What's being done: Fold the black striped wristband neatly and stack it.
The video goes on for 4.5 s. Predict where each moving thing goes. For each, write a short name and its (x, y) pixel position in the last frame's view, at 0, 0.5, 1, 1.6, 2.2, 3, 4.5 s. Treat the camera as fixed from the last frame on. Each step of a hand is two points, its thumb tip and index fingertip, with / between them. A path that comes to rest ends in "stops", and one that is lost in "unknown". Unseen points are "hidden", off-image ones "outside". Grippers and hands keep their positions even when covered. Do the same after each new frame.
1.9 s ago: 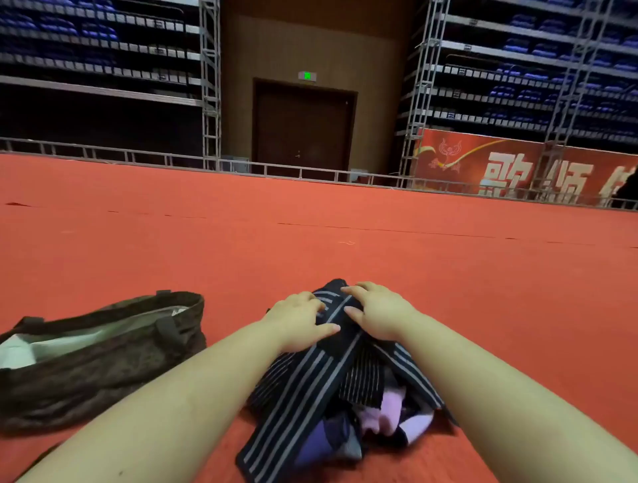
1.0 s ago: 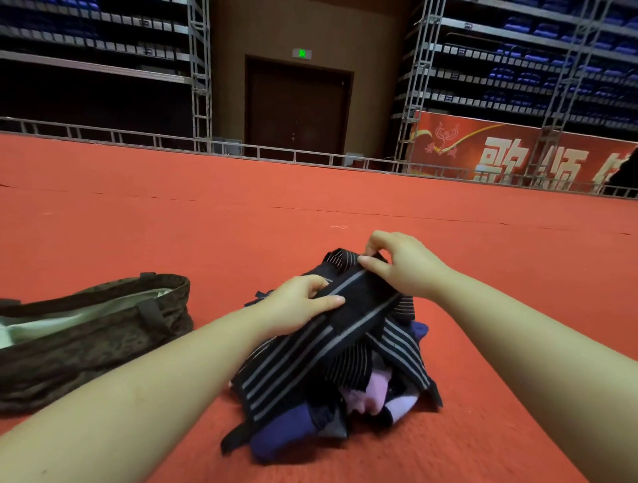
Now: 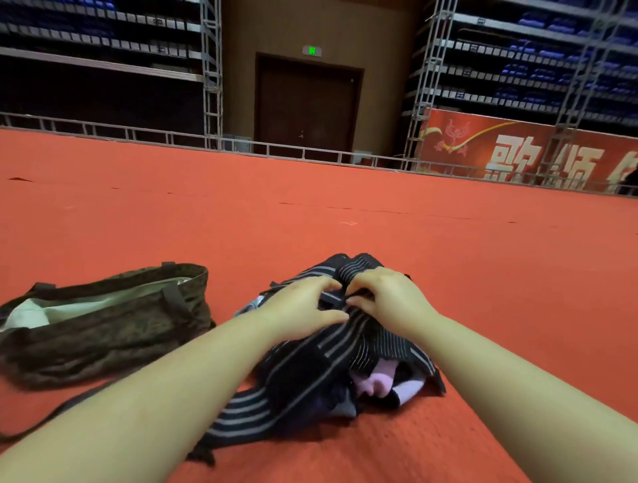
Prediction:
black wristband with wide gray stripes: (304, 368) (334, 355) (318, 351) (268, 385) (239, 417) (225, 428) outside
black wrap with thin white stripes: (359, 266) (374, 273) (387, 253) (358, 274) stops
left hand: (347, 313)/(341, 285) (372, 298)/(364, 292) (347, 296)/(349, 299) (284, 323)/(293, 329) (248, 360)/(253, 357) (103, 363)/(116, 363) outside/(374, 467)
right hand: (346, 298)/(346, 292) (377, 268)/(384, 284) (403, 251)/(408, 264) (310, 307)/(310, 310) (268, 362)/(244, 356) (272, 453)/(269, 435) outside

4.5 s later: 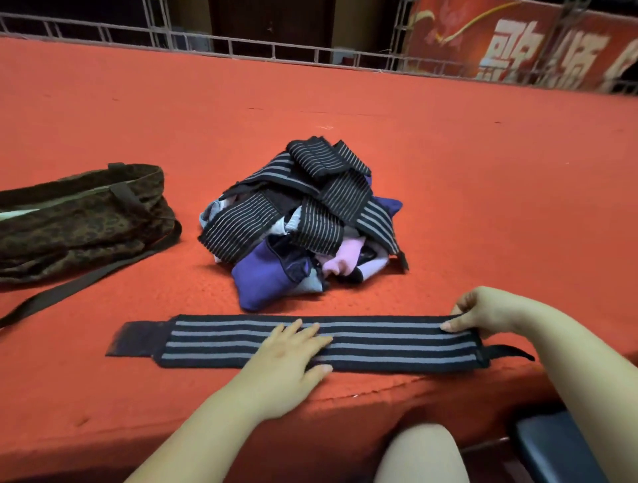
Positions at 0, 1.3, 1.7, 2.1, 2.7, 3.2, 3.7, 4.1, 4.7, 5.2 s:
black wristband with wide gray stripes: (324, 344) (190, 339) (173, 339) (186, 341) (186, 341) (157, 324) (163, 341) (157, 345) (162, 354) (120, 328)
left hand: (334, 366)/(336, 326) (153, 333)/(157, 337) (139, 328)/(132, 330) (177, 335)/(186, 317) (277, 316)/(269, 330) (151, 312)/(155, 318) (147, 336)/(149, 296) (135, 352)/(150, 283) (150, 364)/(152, 349) (100, 310)/(101, 308)
right hand: (440, 332)/(453, 332) (170, 387)/(181, 318) (140, 379)/(165, 323) (194, 350)/(198, 340) (289, 321)/(269, 328) (141, 360)/(158, 321) (185, 339)/(198, 300) (199, 347)/(201, 287) (202, 359)/(201, 339) (149, 323)/(156, 298)

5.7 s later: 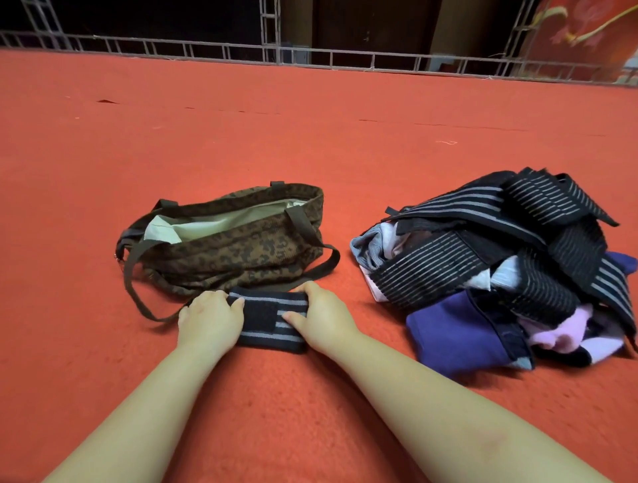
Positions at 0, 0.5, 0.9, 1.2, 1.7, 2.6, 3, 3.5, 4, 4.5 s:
black wristband with wide gray stripes: (488, 209) (488, 209) (488, 209) (488, 209) (488, 209) (523, 239) (555, 243) (552, 238) (526, 301) (437, 394)
black wrap with thin white stripes: (550, 198) (550, 198) (550, 198) (550, 198) (550, 198) (551, 190) (589, 217) stops
pink and lavender sock: (576, 337) (576, 337) (576, 337) (576, 337) (576, 337) (576, 337) (576, 337) (576, 337) (622, 401) (578, 342)
left hand: (236, 294)/(222, 300) (255, 339)/(240, 313) (265, 309)/(252, 282) (397, 273)/(393, 246) (520, 212)/(508, 188) (516, 202)/(504, 193) (545, 189)/(544, 190) (531, 158)/(524, 166) (487, 229)/(481, 237) (373, 349)/(365, 349)
right hand: (284, 308)/(293, 290) (282, 334)/(284, 300) (314, 345)/(311, 301) (437, 284)/(433, 244) (555, 211)/(583, 163) (554, 186)/(560, 184) (572, 168)/(556, 180) (588, 266)/(606, 261) (615, 318)/outside (582, 395)/(587, 382)

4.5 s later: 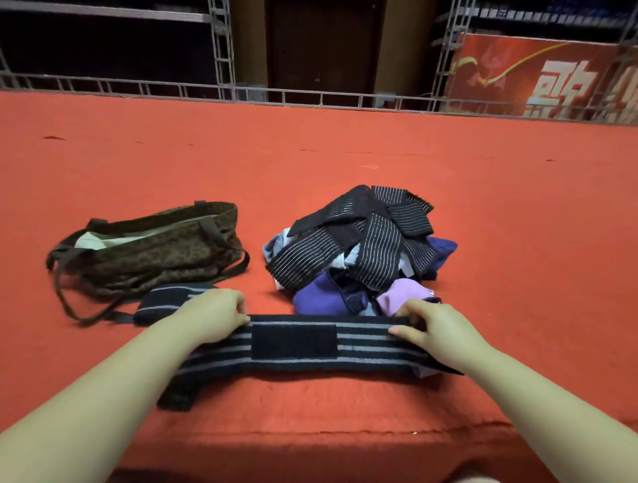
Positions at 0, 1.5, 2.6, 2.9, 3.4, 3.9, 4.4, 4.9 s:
black wristband with wide gray stripes: (299, 344) (278, 381) (304, 368) (305, 372) (251, 363) (296, 349) (316, 366) (341, 390)
pink and lavender sock: (409, 301) (409, 338) (428, 308) (438, 314) stops
left hand: (250, 315)/(245, 316) (320, 340)/(327, 348) (349, 328)/(358, 334) (339, 329)/(350, 333) (325, 312)/(332, 331) (233, 276)/(249, 292) (184, 337)/(182, 369) (326, 395)/(313, 351)
right hand: (389, 328)/(396, 321) (423, 318)/(420, 328) (464, 285)/(459, 290) (386, 334)/(374, 344) (337, 345)/(325, 332) (328, 373)/(319, 363) (376, 358)/(372, 346) (366, 390)/(367, 356)

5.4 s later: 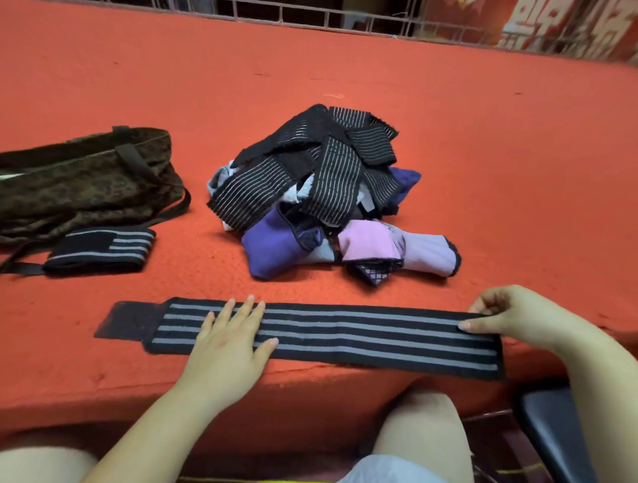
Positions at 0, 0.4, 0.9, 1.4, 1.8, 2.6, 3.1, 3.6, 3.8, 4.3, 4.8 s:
black wristband with wide gray stripes: (324, 337) (282, 331) (251, 316) (188, 318) (187, 323) (184, 320) (161, 309) (151, 319) (149, 324) (172, 321) (175, 320)
left hand: (282, 330)/(266, 290) (425, 338)/(417, 301) (227, 308)/(236, 310) (113, 306)/(116, 313) (109, 320)/(101, 305) (266, 326)/(265, 317) (152, 297)/(155, 307) (123, 315)/(113, 272) (127, 320)/(138, 271) (147, 334)/(143, 315) (151, 312)/(156, 301)
right hand: (456, 329)/(468, 327) (406, 291)/(408, 283) (251, 356)/(250, 285) (148, 347)/(152, 292) (139, 349)/(146, 301) (261, 358)/(277, 326) (145, 377)/(150, 305) (155, 320)/(185, 277) (152, 331)/(172, 297) (211, 326)/(190, 288) (200, 326)/(197, 309)

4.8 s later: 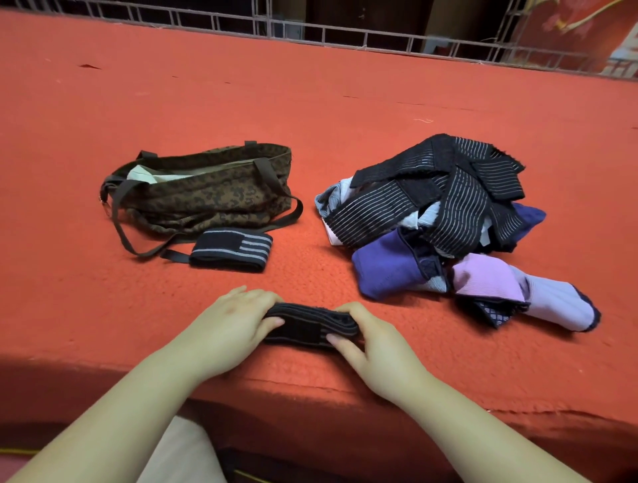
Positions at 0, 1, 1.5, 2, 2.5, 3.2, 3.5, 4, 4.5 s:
black wristband with wide gray stripes: (307, 326) (241, 246) (229, 240) stops
left hand: (291, 315)/(288, 304) (206, 226)/(202, 224) (208, 235)/(195, 218) (221, 249)/(210, 226) (359, 247)/(364, 242) (441, 198)/(438, 185) (446, 166)/(441, 147) (475, 161)/(450, 143) (477, 172)/(459, 151)
right hand: (329, 335)/(326, 319) (253, 234)/(270, 225) (232, 253)/(241, 231) (236, 269)/(245, 237) (382, 269)/(373, 255) (484, 232)/(484, 218) (477, 179)/(476, 167) (475, 168)/(481, 171) (517, 171)/(518, 175)

